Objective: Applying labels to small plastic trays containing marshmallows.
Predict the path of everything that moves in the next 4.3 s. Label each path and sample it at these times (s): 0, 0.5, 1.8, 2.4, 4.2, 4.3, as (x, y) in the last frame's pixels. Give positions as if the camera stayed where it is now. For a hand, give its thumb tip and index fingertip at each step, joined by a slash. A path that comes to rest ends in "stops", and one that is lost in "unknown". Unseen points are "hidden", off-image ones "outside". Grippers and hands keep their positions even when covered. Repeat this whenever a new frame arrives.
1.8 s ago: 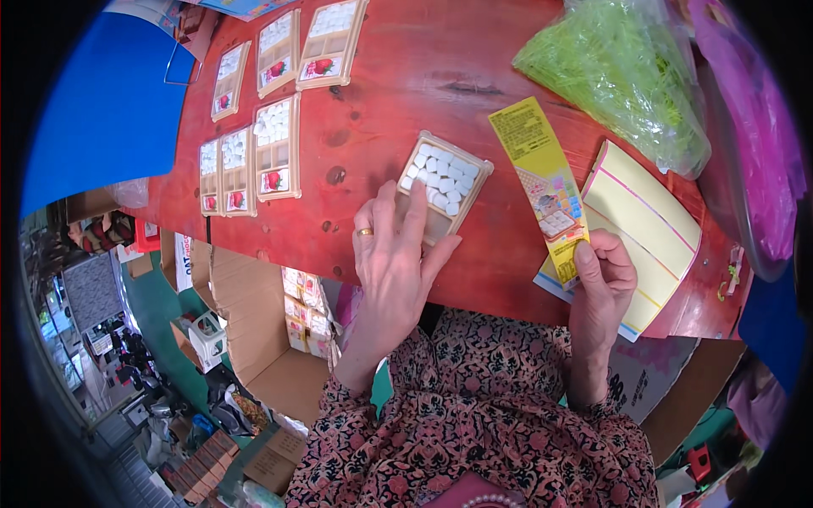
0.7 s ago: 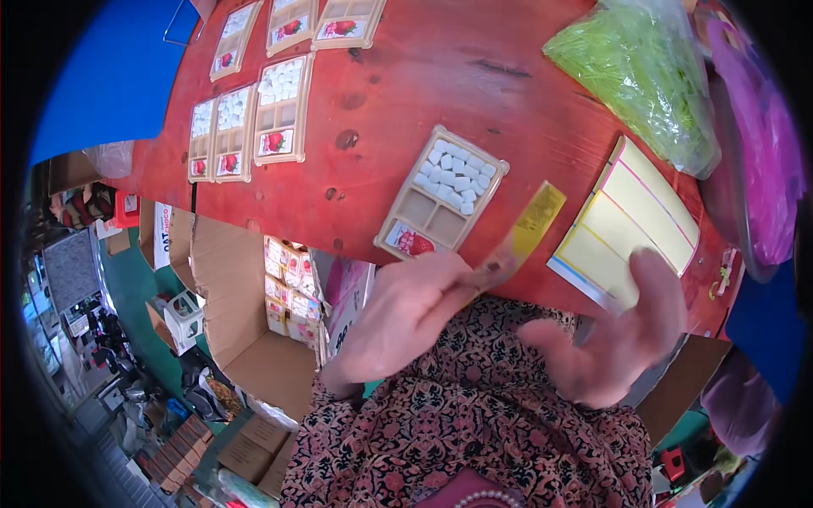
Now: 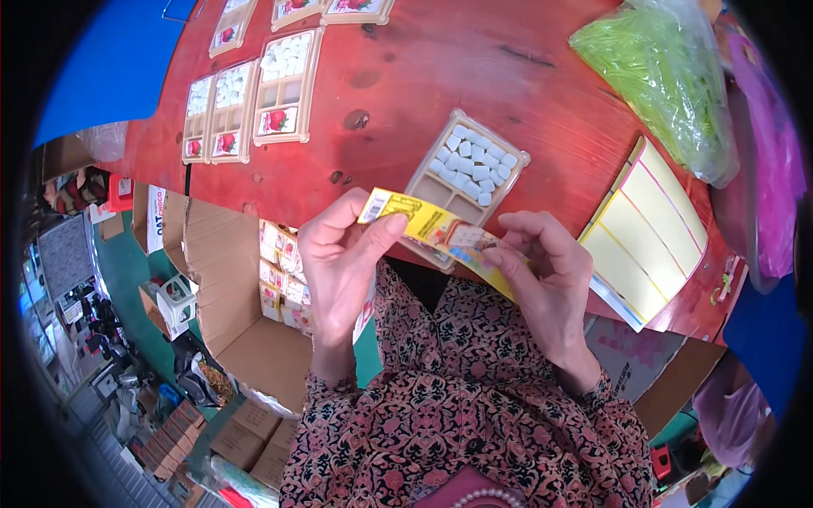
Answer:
beige plastic marshmallow tray: (460, 188) (460, 188) (412, 235) (386, 256) (412, 364) (412, 364)
yellow label strip: (445, 234) (437, 207) (408, 257) (399, 280) (413, 349) (414, 349)
left hand: (401, 218)/(400, 213) (395, 176)/(393, 189) (376, 264)/(360, 252) (371, 300)/(337, 266) (410, 341)/(412, 317) (410, 341)/(413, 316)
right hand: (486, 255)/(499, 225) (475, 232)/(496, 199) (447, 254)/(464, 234) (440, 281)/(476, 281) (444, 363)/(428, 352) (444, 363)/(429, 351)

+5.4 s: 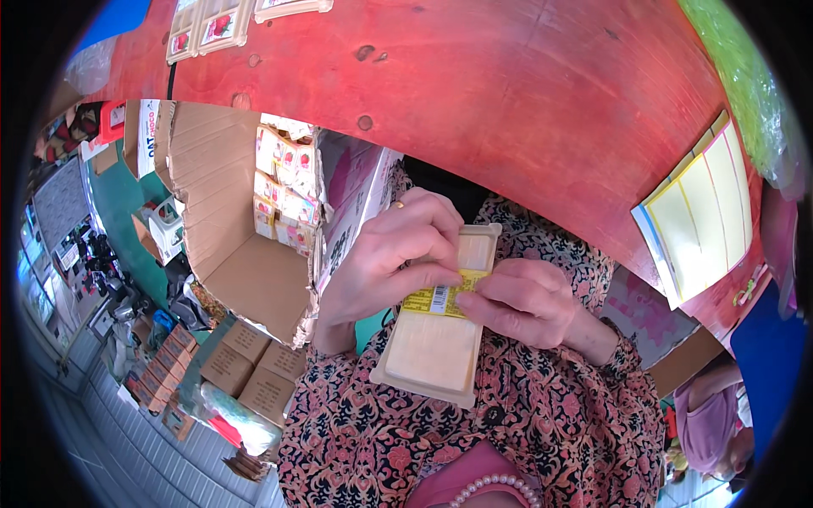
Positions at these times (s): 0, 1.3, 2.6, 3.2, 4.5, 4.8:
beige plastic marshmallow tray: (438, 315) (245, 251) (285, 236) (293, 251) (260, 217) hidden
yellow label strip: (442, 295) (248, 245) (297, 243) (297, 250) hidden hidden
left hand: (454, 284)/(445, 268) (246, 263)/(241, 247) (300, 246)/(284, 231) (293, 247)/(290, 243) (261, 223)/(262, 221) (201, 109)/(196, 88)
right hand: (483, 314)/(464, 299) (475, 250)/(457, 210) (381, 250)/(376, 230) (425, 241)/(416, 221) (428, 250)/(425, 227) (497, 257)/(499, 224)

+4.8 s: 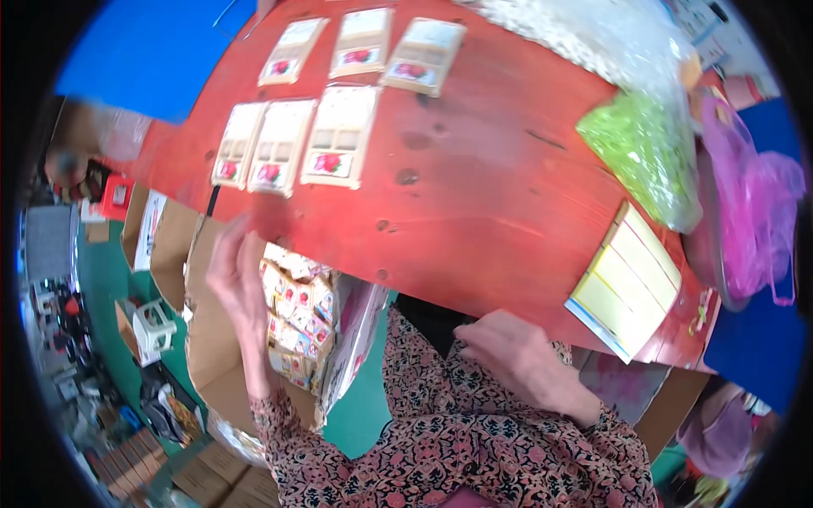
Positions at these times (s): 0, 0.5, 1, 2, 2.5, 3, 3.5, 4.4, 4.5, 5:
beige plastic marshmallow tray: (423, 56) (417, 53) (430, 107) (433, 118) (433, 118) (433, 118) (433, 118) (433, 118) (433, 118) (435, 109)
blue and purple label sheet: (626, 282) (613, 280) (605, 283) (537, 243) (558, 248) (564, 252) (567, 255) (622, 274) stops
purple label strip: hidden hidden hidden (514, 293) (534, 298) (542, 302) (542, 301) (727, 360) (737, 368) (675, 287)
left hand: (249, 240)/(245, 221) (429, 86)/(420, 50) (436, 159)/(426, 109) (458, 279)/(470, 274) (472, 275)/(493, 275) (483, 287)/(502, 288) (487, 285)/(507, 290) (533, 297)/(531, 305) (555, 294)/(544, 299) (451, 127)/(427, 96)
right hand: (469, 356)/(467, 334) (646, 295)/(671, 274) (652, 285)/(661, 271) (520, 334)/(536, 295) (498, 301)/(503, 274) (507, 301)/(510, 284) (516, 293)/(517, 285) (742, 385)/(745, 366) (753, 402)/(759, 385) (725, 298)/(729, 267)

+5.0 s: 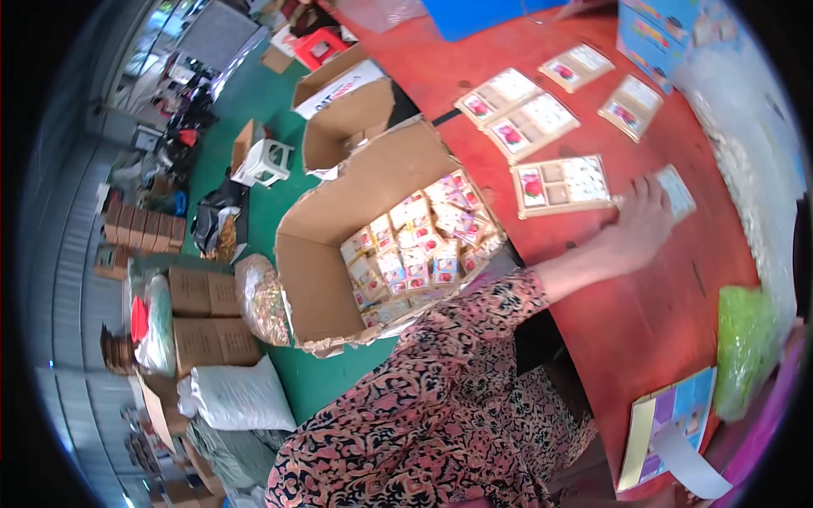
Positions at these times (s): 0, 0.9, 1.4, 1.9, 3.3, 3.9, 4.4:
beige plastic marshmallow tray: (656, 201) (632, 313) (652, 311) (652, 311) (652, 311) (589, 320) (577, 312)
purple label strip: (689, 464) (657, 400) (618, 341) (608, 335) (605, 327) (552, 338) (535, 341)
left hand: (654, 222)/(657, 186) (627, 330)/(634, 317) (590, 267)/(620, 307) (605, 316)/(608, 304) (593, 298)/(584, 296) (530, 325)/(537, 311) (494, 330)/(510, 292)
right hand: (708, 497)/(726, 480) (699, 434)/(702, 410) (622, 416)/(623, 410) (617, 379)/(641, 365) (623, 349)/(632, 352) (584, 351)/(593, 350) (576, 351)/(603, 353)

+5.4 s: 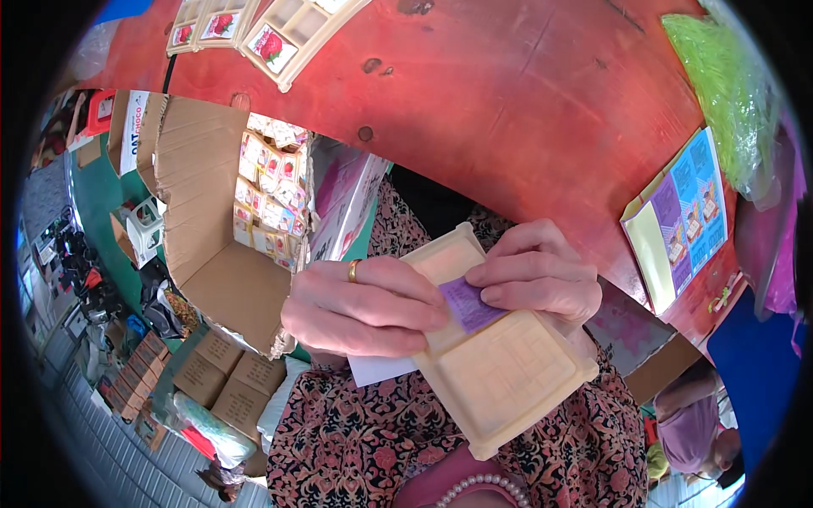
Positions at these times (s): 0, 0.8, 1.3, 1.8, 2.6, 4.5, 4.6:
beige plastic marshmallow tray: (489, 337) (491, 312) (489, 292) (483, 280) (464, 292) (267, 269) (271, 268)
purple label strip: (471, 302) (478, 298) (475, 282) (475, 270) (461, 282) (276, 268) (279, 267)
left hand: (411, 344)/(415, 339) (428, 339)/(434, 310) (458, 294)/(468, 256) (461, 273)/(456, 240) (466, 347)/(459, 289) (272, 268)/(269, 262) (275, 268)/(272, 260)
right hand: (483, 321)/(483, 292) (482, 335)/(487, 314) (484, 319)/(484, 300) (482, 308)/(483, 287) (468, 305)/(479, 274) (452, 249)/(443, 226) (452, 248)/(443, 226)

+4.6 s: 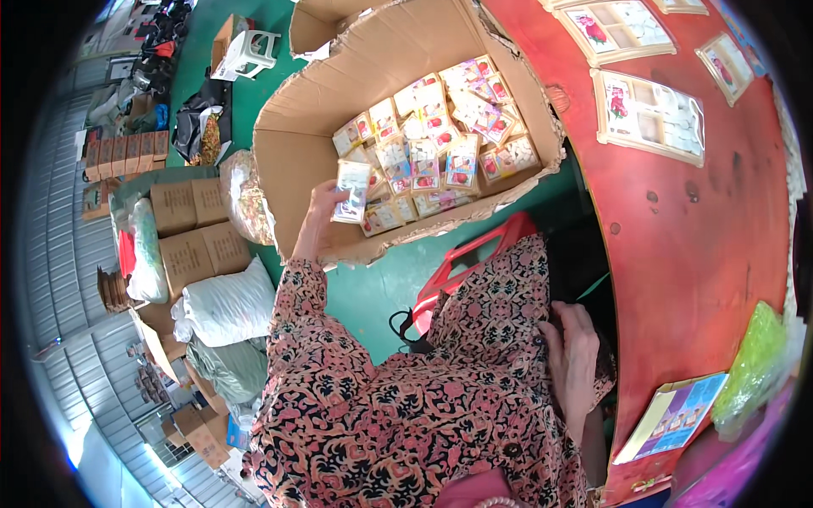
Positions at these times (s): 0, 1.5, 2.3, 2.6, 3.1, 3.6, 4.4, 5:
beige plastic marshmallow tray: (648, 117) (660, 145) (663, 173) (663, 177) (673, 219) (668, 217) (672, 222) (682, 228)
blue and purple label sheet: (673, 417) (680, 404) (681, 396) (686, 383) (675, 358) (690, 365) (708, 373) (708, 373)
clear plastic tray lid: hidden hidden hidden hidden (670, 217) (668, 217) (672, 222) (695, 250)
left hand: (347, 194)/(349, 184) (618, 177)/(652, 153) (629, 193)/(666, 145) (633, 201)/(672, 156) (650, 250)/(663, 181) (619, 311)/(631, 290) (629, 223)/(627, 194) (639, 295)/(667, 250)
right hand: (551, 325)/(559, 305) (632, 397)/(669, 396) (630, 392)/(662, 389) (617, 389)/(658, 375) (592, 375)/(631, 357) (615, 384)/(637, 375) (619, 301)/(671, 278) (669, 309)/(671, 285)

